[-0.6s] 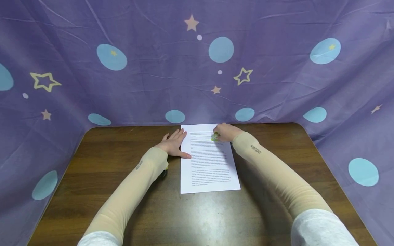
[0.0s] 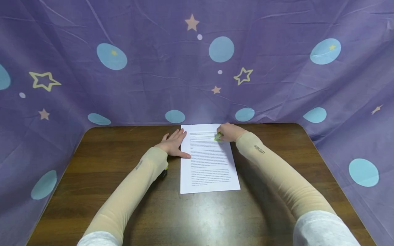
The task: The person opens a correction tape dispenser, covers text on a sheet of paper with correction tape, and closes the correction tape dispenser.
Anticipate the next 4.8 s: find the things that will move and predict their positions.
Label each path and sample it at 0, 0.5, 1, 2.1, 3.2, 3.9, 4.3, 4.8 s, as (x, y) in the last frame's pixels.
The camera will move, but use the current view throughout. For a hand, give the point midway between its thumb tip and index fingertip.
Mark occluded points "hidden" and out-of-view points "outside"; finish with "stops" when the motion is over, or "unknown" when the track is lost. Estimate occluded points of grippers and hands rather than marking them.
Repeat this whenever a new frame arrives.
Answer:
green correction tape dispenser: (219, 137) (221, 137) (224, 136) (228, 137) (216, 140) (215, 139) (216, 139) (222, 139)

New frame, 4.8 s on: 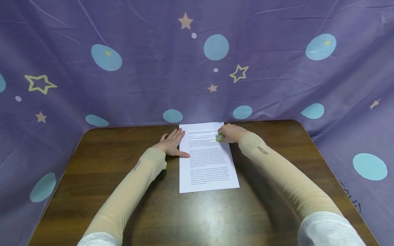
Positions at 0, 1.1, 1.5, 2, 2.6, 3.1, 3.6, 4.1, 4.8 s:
green correction tape dispenser: (220, 137) (223, 138) (212, 139) (202, 139) (198, 140) (199, 141) (199, 141) (200, 141) (206, 140)
right hand: (218, 140) (220, 140) (209, 141) (200, 141) (195, 143) (196, 143) (196, 143) (198, 143) (204, 143)

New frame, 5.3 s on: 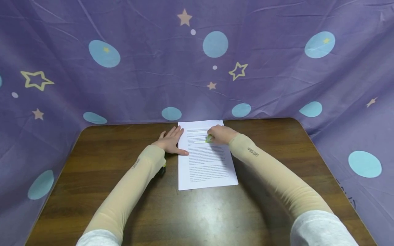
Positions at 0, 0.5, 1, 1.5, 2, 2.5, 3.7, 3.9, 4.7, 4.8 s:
green correction tape dispenser: (209, 138) (214, 138) (218, 137) (223, 137) (225, 137) (225, 138) (208, 136) (205, 137) stops
right hand: (208, 140) (213, 140) (217, 139) (221, 139) (222, 139) (223, 140) (204, 139) (201, 140) stops

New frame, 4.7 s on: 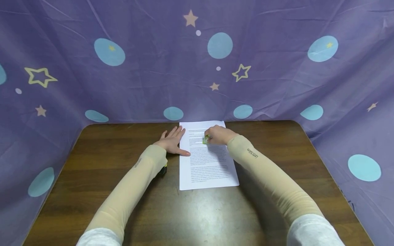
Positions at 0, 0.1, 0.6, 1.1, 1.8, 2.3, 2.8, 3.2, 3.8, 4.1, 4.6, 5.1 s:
green correction tape dispenser: (206, 139) (206, 140) (207, 140) (208, 140) (215, 140) (220, 140) (225, 139) (227, 139) (227, 140) (222, 136) (202, 140) (193, 142)
right hand: (203, 142) (204, 142) (204, 143) (206, 143) (213, 142) (217, 141) (221, 141) (222, 141) (223, 141) (220, 138) (199, 142) (191, 144)

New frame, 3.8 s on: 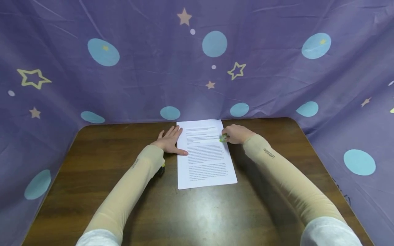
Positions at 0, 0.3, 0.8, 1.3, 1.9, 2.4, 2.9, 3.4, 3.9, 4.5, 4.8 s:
green correction tape dispenser: (223, 138) (219, 135) (198, 139) (190, 141) (190, 142) (193, 142) (190, 144) (190, 144) (198, 144) (208, 143) (213, 142)
right hand: (220, 140) (216, 137) (196, 141) (188, 143) (189, 143) (192, 143) (189, 146) (189, 145) (197, 145) (208, 144) (212, 144)

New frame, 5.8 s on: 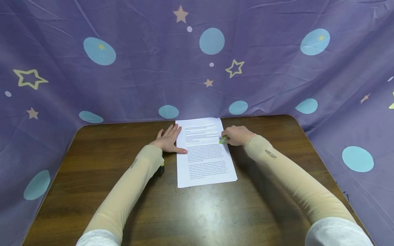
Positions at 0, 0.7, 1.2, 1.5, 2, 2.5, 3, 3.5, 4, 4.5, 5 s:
green correction tape dispenser: (223, 139) (217, 141) (204, 143) (200, 143) (200, 143) (205, 143) (209, 142) (216, 141) (223, 141) (224, 141) (219, 142)
right hand: (220, 142) (215, 143) (201, 146) (197, 146) (199, 145) (204, 145) (209, 144) (215, 143) (221, 143) (222, 143) (217, 144)

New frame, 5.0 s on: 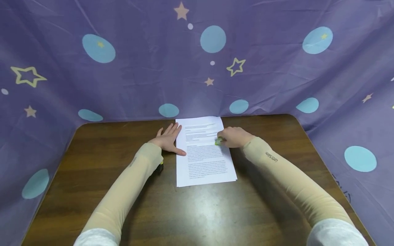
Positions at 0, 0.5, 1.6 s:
green correction tape dispenser: (219, 141) (207, 142) (202, 144)
right hand: (217, 143) (206, 144) (202, 145)

